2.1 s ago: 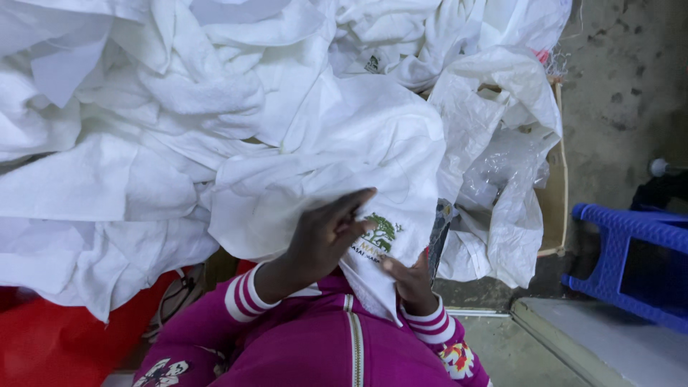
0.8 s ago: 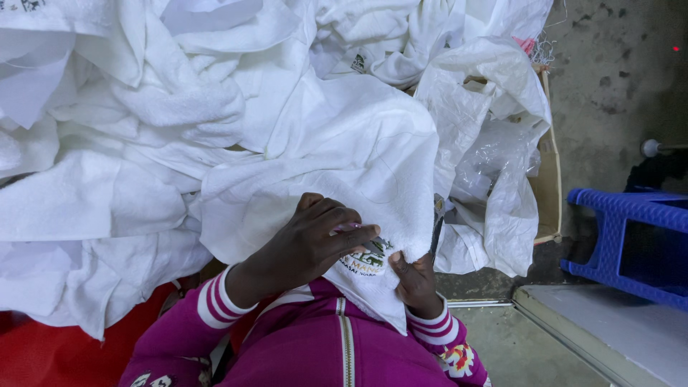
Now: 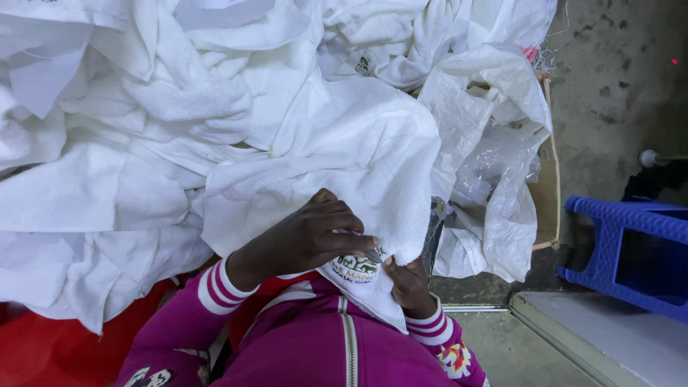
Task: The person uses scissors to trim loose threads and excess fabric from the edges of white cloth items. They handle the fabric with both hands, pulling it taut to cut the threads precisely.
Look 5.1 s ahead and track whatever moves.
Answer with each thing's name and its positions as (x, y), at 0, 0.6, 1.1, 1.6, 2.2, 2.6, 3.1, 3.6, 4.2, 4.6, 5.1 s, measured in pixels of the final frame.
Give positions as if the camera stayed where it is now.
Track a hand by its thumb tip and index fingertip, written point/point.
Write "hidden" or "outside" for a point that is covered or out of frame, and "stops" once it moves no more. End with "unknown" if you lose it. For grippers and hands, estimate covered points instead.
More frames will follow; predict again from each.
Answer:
small thread snips: (363, 243) (362, 242) (362, 237) (307, 200) (249, 161) hidden hidden hidden (282, 175) (303, 176) (316, 252)
white embroidered towel: (339, 181) (337, 179) (336, 177) (329, 175) (327, 183) (319, 176) (318, 176) (314, 178) (320, 164) (324, 158) (320, 176)
white embroidery backing sheet: hidden hidden hidden (380, 206) (321, 165) (287, 182) (285, 184) (308, 191) (306, 199) (312, 207) (343, 206)
left hand: (364, 259)/(375, 252) (362, 255)/(373, 243) (362, 250)/(374, 236) (345, 226)/(344, 202) (275, 175)/(260, 170) (272, 175)/(250, 169) (277, 177)/(276, 197) (316, 235)/(304, 241) (296, 191)/(293, 176) (309, 185)/(305, 182) (327, 243)/(328, 226)
right hand: (391, 260)/(386, 241) (391, 264)/(381, 246) (384, 255)/(384, 223) (449, 184)/(419, 167) (322, 231)/(340, 174) (310, 225)/(310, 201) (306, 194)/(307, 174) (316, 160)/(327, 170) (317, 190)/(313, 180) (316, 165)/(311, 180) (377, 142)/(364, 164)

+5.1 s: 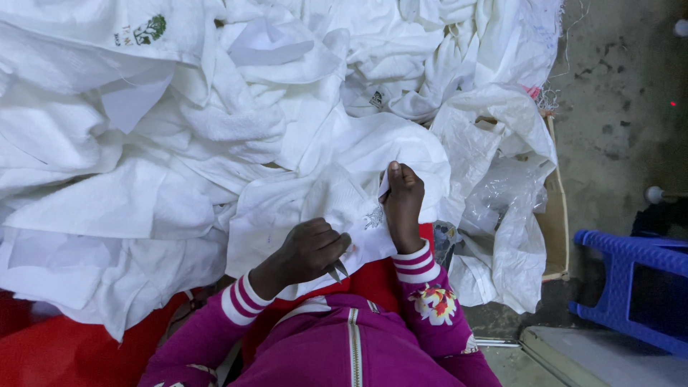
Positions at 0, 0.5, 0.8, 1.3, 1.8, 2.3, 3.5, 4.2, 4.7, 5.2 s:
small thread snips: (337, 269) hidden hidden hidden hidden (378, 232) (318, 230) (324, 227) (328, 226) (319, 213)
white embroidered towel: (344, 199) (342, 197) (341, 186) (341, 185) (347, 192) (352, 193) (350, 195) (354, 194) (351, 197) (347, 212)
white embroidery backing sheet: (363, 228) (380, 186) (402, 214) (401, 217) (372, 256) (380, 245) (348, 262) (403, 264) hidden hidden
left hand: (348, 260)/(349, 245) (315, 231)/(321, 228) (395, 218)/(401, 208) (385, 200)/(382, 206) (386, 264)/(403, 259) (383, 240)/(378, 242) (349, 247)/(347, 250) (395, 252)/(414, 233) (339, 243)/(338, 207) (337, 226)/(340, 217)
right hand: (396, 172)/(384, 191) (420, 182)/(406, 196) (424, 204)/(405, 211) (452, 222)/(434, 228) (438, 215)/(424, 209) (424, 202)/(415, 213) (383, 208)/(375, 211) (406, 255)/(397, 254) (484, 217)/(482, 232) (352, 231)/(350, 195)

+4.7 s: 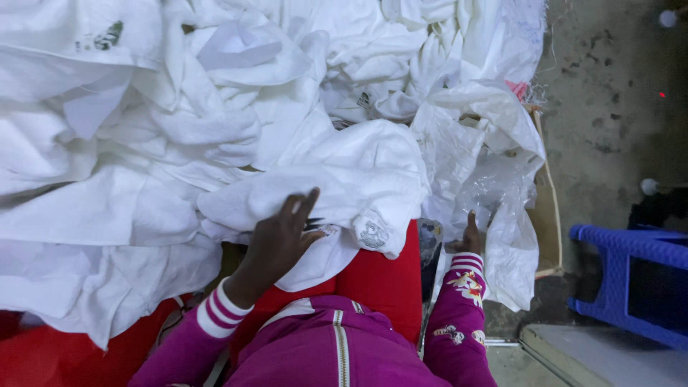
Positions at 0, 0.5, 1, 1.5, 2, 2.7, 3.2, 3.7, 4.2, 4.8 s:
small thread snips: (312, 224) (300, 210) (335, 289) (256, 232) (256, 221) (256, 205) (328, 219) (337, 227) (328, 223) (329, 224)
white embroidered towel: (333, 193) (329, 208) (384, 144) stops
white embroidered towel: (239, 102) (239, 102) (266, 163) (314, 202) (318, 206) (309, 218) (303, 210) stops
left hand: (324, 240)/(321, 204) (319, 223)/(322, 213) (332, 272)/(325, 266) (279, 243)/(272, 239) (326, 279)/(331, 252) (248, 213)/(262, 195) (338, 241)/(334, 203) (333, 242)/(344, 229) (331, 237)/(339, 222) (332, 240)/(339, 228)
right hand: (474, 208)/(474, 223) (336, 227)/(332, 192) (354, 210)/(327, 203) (338, 244)/(348, 227) (376, 250)/(384, 231) (419, 215)/(392, 205) (376, 238)/(371, 233) (356, 219)/(370, 197) (360, 218)/(371, 199) (362, 218)/(370, 200)

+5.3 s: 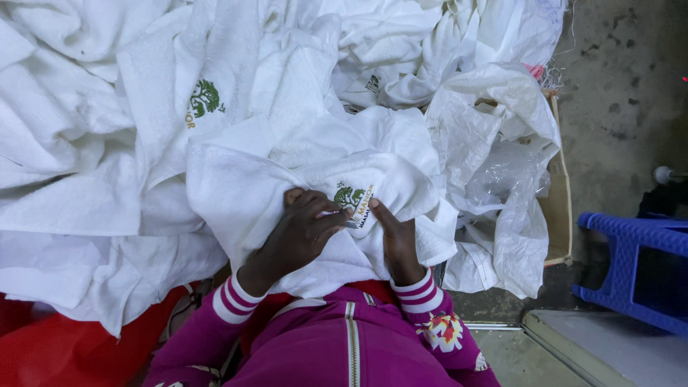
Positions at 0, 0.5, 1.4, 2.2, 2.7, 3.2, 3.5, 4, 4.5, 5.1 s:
small thread snips: (340, 216) (339, 216) (344, 214) (344, 212) (349, 209) (349, 209) (348, 210) (347, 208) (337, 193) (346, 209)
left hand: (347, 233)/(351, 227) (341, 229)/(347, 216) (345, 226)/(352, 220) (347, 225)/(355, 220) (354, 225)/(362, 209) (354, 226)/(363, 213) (355, 225)/(361, 222) (354, 220)/(362, 214) (340, 206)/(344, 189) (346, 222)/(348, 209)
right hand: (369, 203)/(384, 183) (369, 205)/(388, 180) (367, 205)/(383, 180) (373, 206)/(388, 183) (381, 205)/(407, 178) (380, 205)/(403, 179) (374, 206)/(395, 181) (377, 205)/(396, 179) (386, 216)/(374, 204) (392, 207)/(366, 197)

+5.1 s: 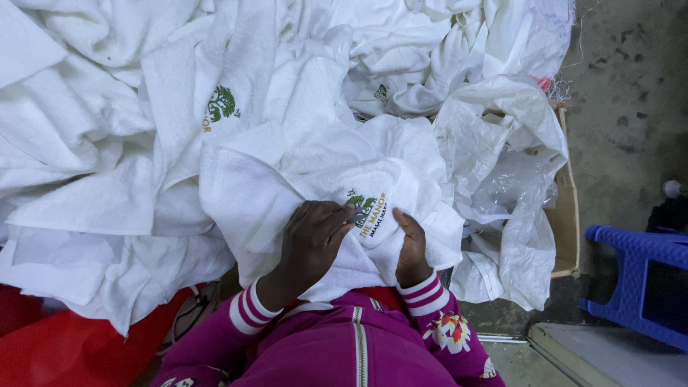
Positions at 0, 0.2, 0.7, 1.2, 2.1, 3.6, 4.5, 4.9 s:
small thread snips: (353, 215) (354, 216) (354, 216) (352, 213) (349, 217) (346, 230) (340, 222) (340, 221)
left hand: (353, 229)/(355, 216) (352, 227)/(354, 215) (355, 228)/(358, 218) (349, 225)/(352, 216) (348, 231)/(350, 218) (357, 239)/(351, 230) (347, 232)/(341, 226) (343, 228)/(340, 223)
right hand: (398, 215)/(372, 204) (398, 215)/(372, 203) (395, 218)/(371, 207) (393, 218)/(369, 207) (395, 232)/(364, 205) (398, 251)/(367, 215) (404, 245)/(370, 207) (404, 244)/(369, 206)

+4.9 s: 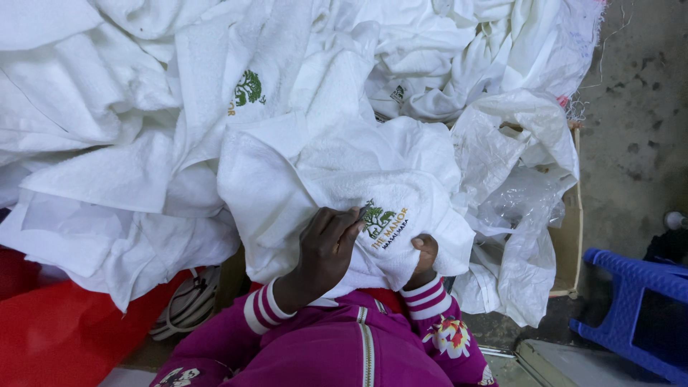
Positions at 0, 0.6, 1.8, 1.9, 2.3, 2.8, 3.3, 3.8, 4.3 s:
left hand: (362, 226)/(359, 220) (365, 231)/(359, 221) (368, 228)/(361, 220) (368, 228)/(363, 220) (367, 229)/(360, 216) (361, 226)/(353, 212) (359, 238)/(360, 230) (359, 236)/(359, 229) (359, 240)/(361, 240)
right hand: (416, 248)/(384, 205) (415, 250)/(388, 208) (415, 249)/(388, 208) (416, 248)/(388, 207) (418, 248)/(390, 208) (421, 243)/(392, 207) (425, 232)/(398, 204) stops

